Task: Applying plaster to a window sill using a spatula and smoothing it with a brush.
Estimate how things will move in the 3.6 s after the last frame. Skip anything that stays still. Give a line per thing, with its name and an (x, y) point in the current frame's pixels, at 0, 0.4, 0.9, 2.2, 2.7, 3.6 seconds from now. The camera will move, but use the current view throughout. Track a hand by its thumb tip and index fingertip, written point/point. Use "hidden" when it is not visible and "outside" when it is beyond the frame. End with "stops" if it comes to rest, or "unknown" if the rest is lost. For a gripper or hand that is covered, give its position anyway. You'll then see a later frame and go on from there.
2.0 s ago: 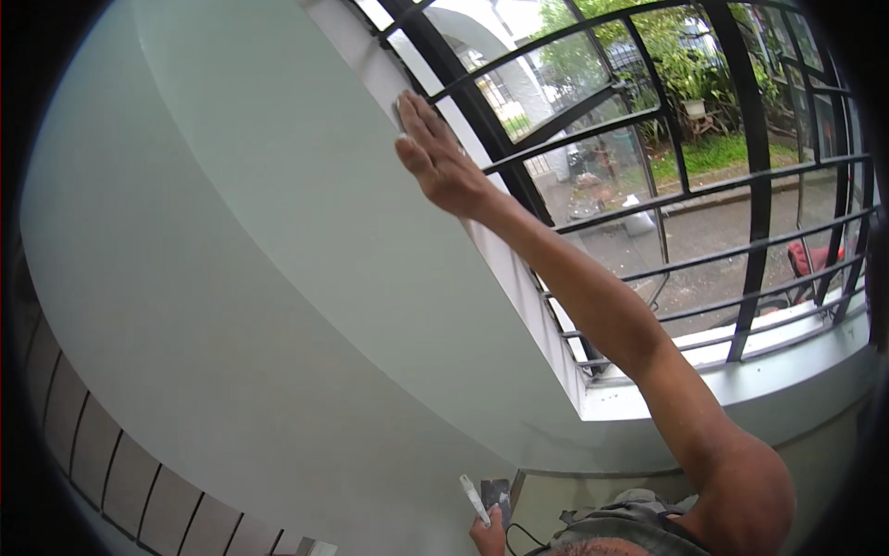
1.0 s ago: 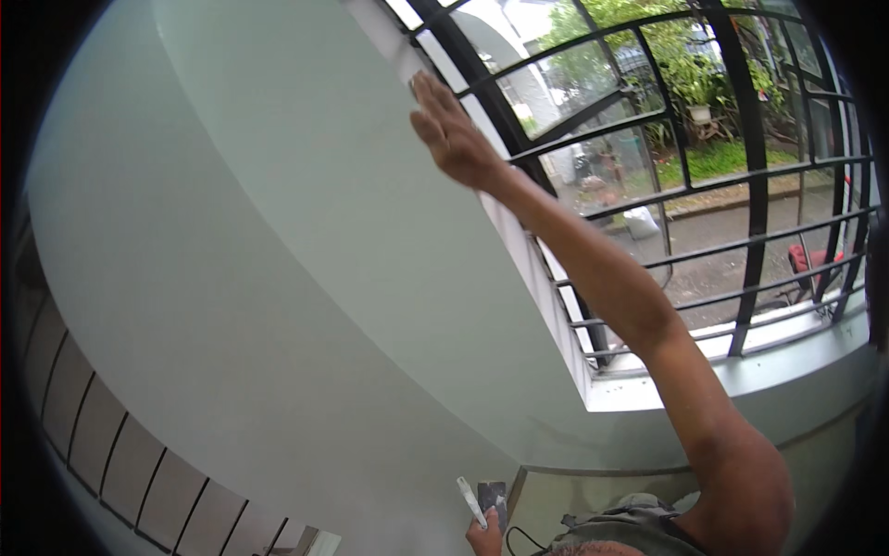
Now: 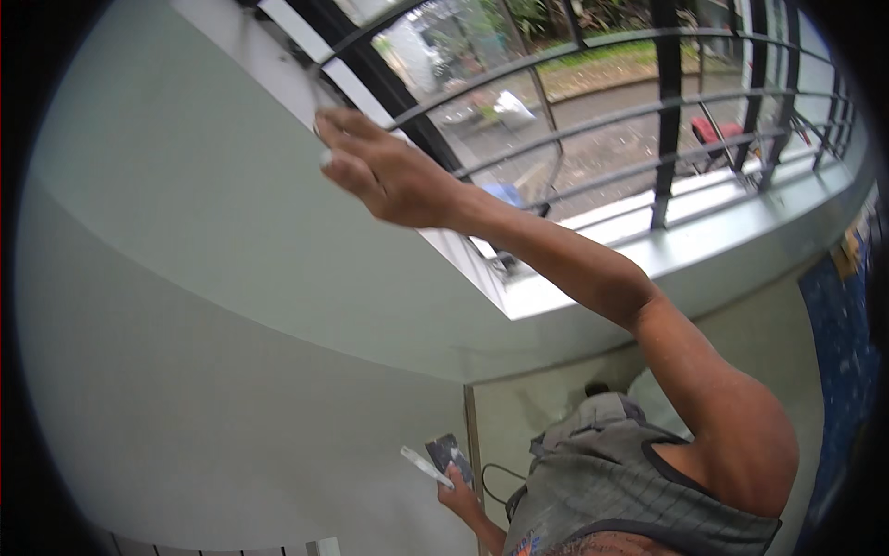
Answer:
white-coated paintbrush: (426, 467) (429, 457) (502, 419) (693, 371) (731, 362) (711, 368)
dark flat putty scraper: (449, 457) (455, 454) (537, 425) (712, 367) (653, 430) (656, 506)
left hand: (454, 465)/(453, 462) (452, 467)/(452, 461) (521, 435)/(530, 432) (695, 378)/(702, 377) (657, 450)/(655, 435) (667, 515)/(658, 511)
right hand: (339, 167)/(331, 128) (577, 407)/(587, 399) (593, 462)/(596, 434) (711, 414)/(708, 398) (751, 389)/(743, 381) (719, 387)/(710, 382)

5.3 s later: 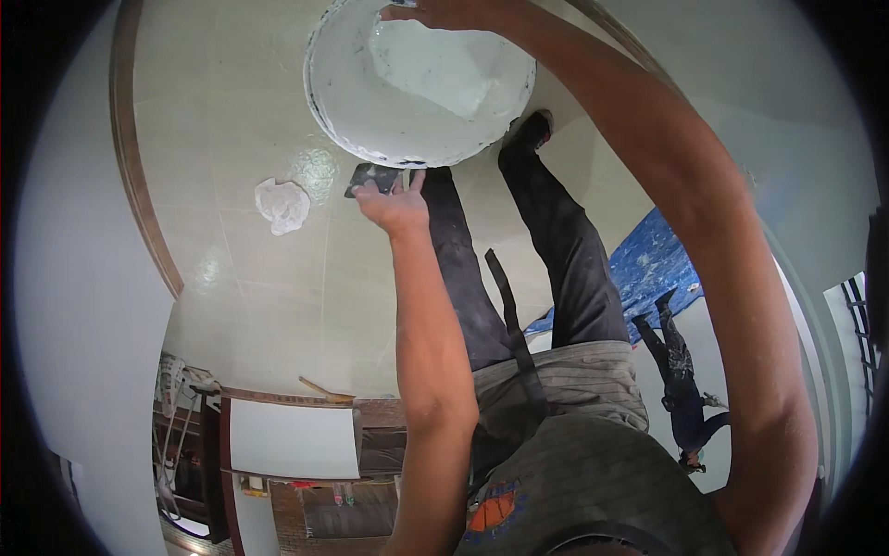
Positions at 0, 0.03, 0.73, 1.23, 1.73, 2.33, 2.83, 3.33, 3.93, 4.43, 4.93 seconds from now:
white-coated paintbrush: (403, 4) (407, 3) (539, 44) (601, 77) (603, 123) (589, 160) (640, 191) (527, 113) (538, 122) (531, 102) (529, 81)
dark flat putty scraper: (374, 181) (375, 183) (376, 175) (376, 164) (378, 145) (395, 22) (338, 121) (398, 230) (398, 228) (412, 237) (425, 246)
bucket of white plaster: (420, 72) (421, 73) (449, 79) (502, 103) (505, 122) (527, 94) stops
left hand: (359, 179)/(369, 168) (358, 186)/(371, 173) (363, 179)/(372, 168) (365, 169)/(369, 164) (369, 154)/(375, 143) (389, 30)/(395, 21) (366, 152)/(337, 126) (446, 266)/(409, 245) (439, 259)/(408, 239) unknown
right hand: (381, 7)/outside (384, 6)/outside outside (588, 88)/(597, 72) (594, 136)/(601, 121) (578, 165)/(584, 156) (636, 222)/(642, 204) (534, 128)/(531, 111) (539, 132)/(542, 118) (526, 121)/(529, 108) (530, 100)/(529, 97)

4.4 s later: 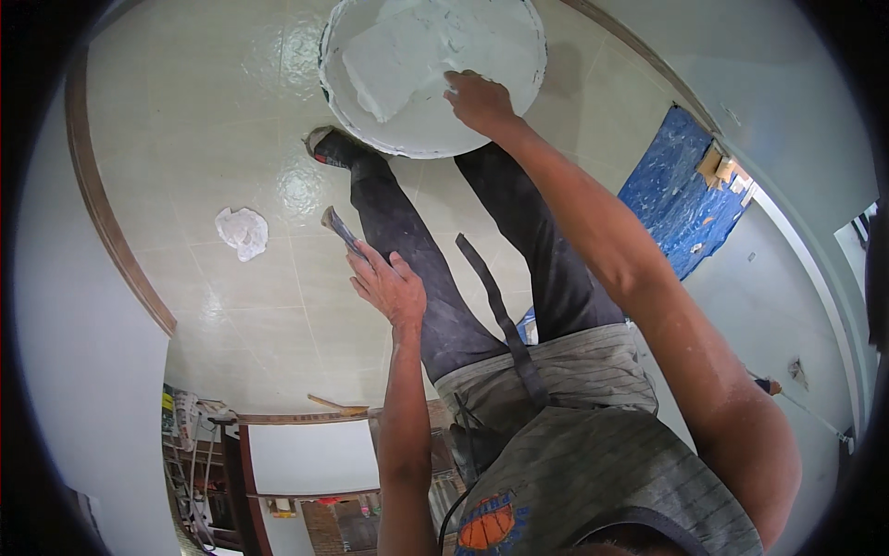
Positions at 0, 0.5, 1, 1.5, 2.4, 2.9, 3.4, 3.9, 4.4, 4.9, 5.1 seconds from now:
white-coated paintbrush: (450, 72) (456, 54) (462, 45) (449, 63) (467, 50) (518, 69) (522, 101) (773, 183) (840, 217) (838, 227) (837, 225)
dark flat putty scraper: (348, 240) (364, 247) (361, 246) (357, 246) (355, 240) (352, 228) (312, 277) (329, 290) (440, 253) (440, 203) (468, 210)
right hand: (448, 93)/(451, 80) (461, 74)/(460, 71) (465, 71)/(464, 70) (450, 71)/(453, 71) (459, 66)/(471, 63) (506, 75)/(513, 82) (581, 91)/(548, 99) (779, 215)/(770, 205) (838, 241)/(835, 229) (843, 236)/(831, 230) (841, 228)/(831, 224)

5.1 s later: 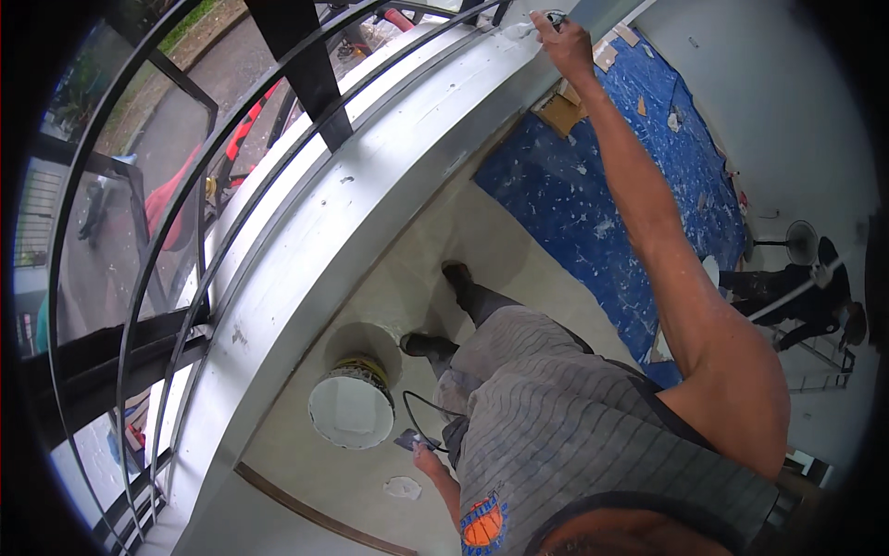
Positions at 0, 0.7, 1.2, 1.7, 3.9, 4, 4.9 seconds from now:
white-coated paintbrush: (535, 24) (504, 24) (460, 61) (456, 66) (420, 136) (463, 101) (528, 49)
dark flat putty scraper: (415, 442) (427, 429) (426, 424) (430, 422) (428, 424) (426, 423) (415, 414)
left hand: (421, 443)/(415, 439) (433, 430)/(428, 427) (434, 429)/(427, 424) (438, 426)/(431, 423) (435, 428)/(432, 426) (434, 429)/(430, 427) (421, 422)/(417, 420)
right hand: (532, 16)/(540, 34) (507, 18)/(516, 17) (476, 43)/(477, 55) (445, 69)/(451, 60) (433, 133)/(434, 127) (482, 87)/(480, 91) (525, 56)/(527, 49)

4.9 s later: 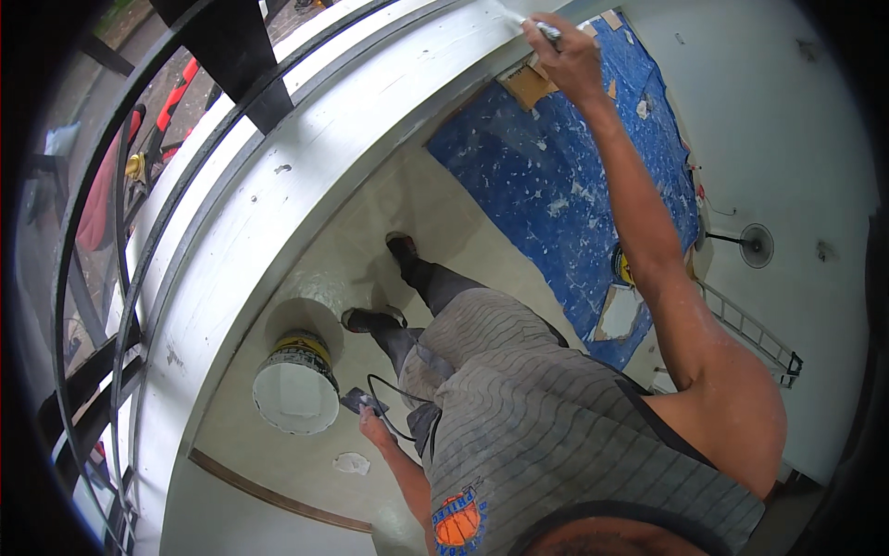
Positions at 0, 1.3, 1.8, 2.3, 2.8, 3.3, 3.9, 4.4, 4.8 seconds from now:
white-coated paintbrush: (525, 24) (374, 133) (454, 38) (461, 38) (456, 42) (454, 39) (471, 18) (467, 32) (470, 33)
right hand: (520, 31)/(522, 24) (360, 137)/(371, 127) (501, 3)/(496, 30) (492, 13)/(496, 32) (489, 11)/(497, 32) (492, 0)/(499, 22) outside/(509, 12) (480, 18)/(489, 26) (477, 46)/(471, 29)

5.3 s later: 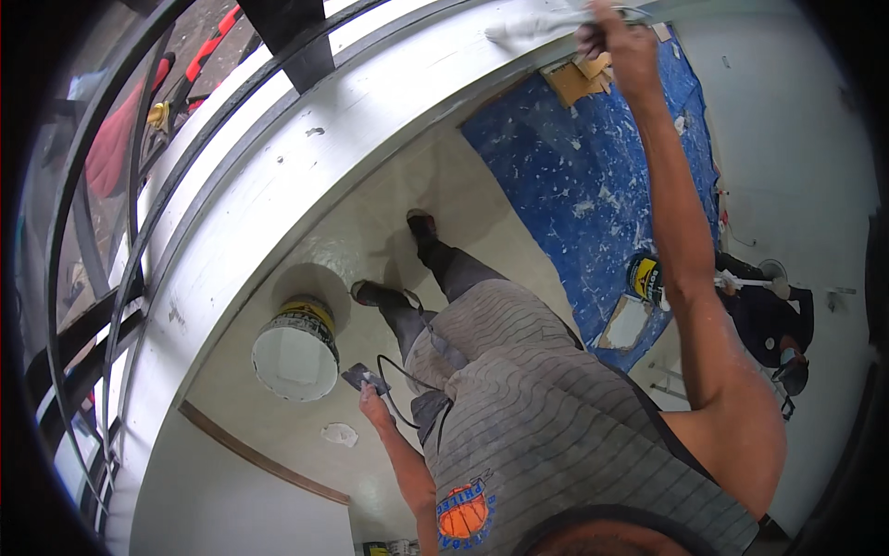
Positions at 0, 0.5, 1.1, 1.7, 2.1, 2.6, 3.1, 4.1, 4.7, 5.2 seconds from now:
white-coated paintbrush: (556, 24) (619, 24) (592, 56) (531, 69) (419, 198) (348, 417) (327, 404) (311, 367) (297, 312) (306, 302)
dark flat putty scraper: (364, 379) (383, 394) (368, 387) (375, 389) (403, 415) (408, 436) (390, 443) (373, 424) (386, 426) (389, 433)
left hand: (370, 388)/(365, 383) (390, 399)/(384, 394) (377, 393)/(370, 390) (386, 395)/(379, 391) (412, 417)/(407, 413) (417, 440)/(412, 435) (409, 441)/(391, 443) (394, 424)/(380, 425) (400, 424)/(392, 427) (400, 430)/(393, 433)
right hand: (597, 5)/(588, 22) (621, 26)/(617, 21) (593, 62)/(593, 53) (546, 71)/(539, 63) (481, 165)/(444, 170) (363, 407)/(354, 396) (321, 403)/(324, 396) (314, 375)/(311, 363) (295, 320)/(292, 309) (304, 307)/(306, 298)

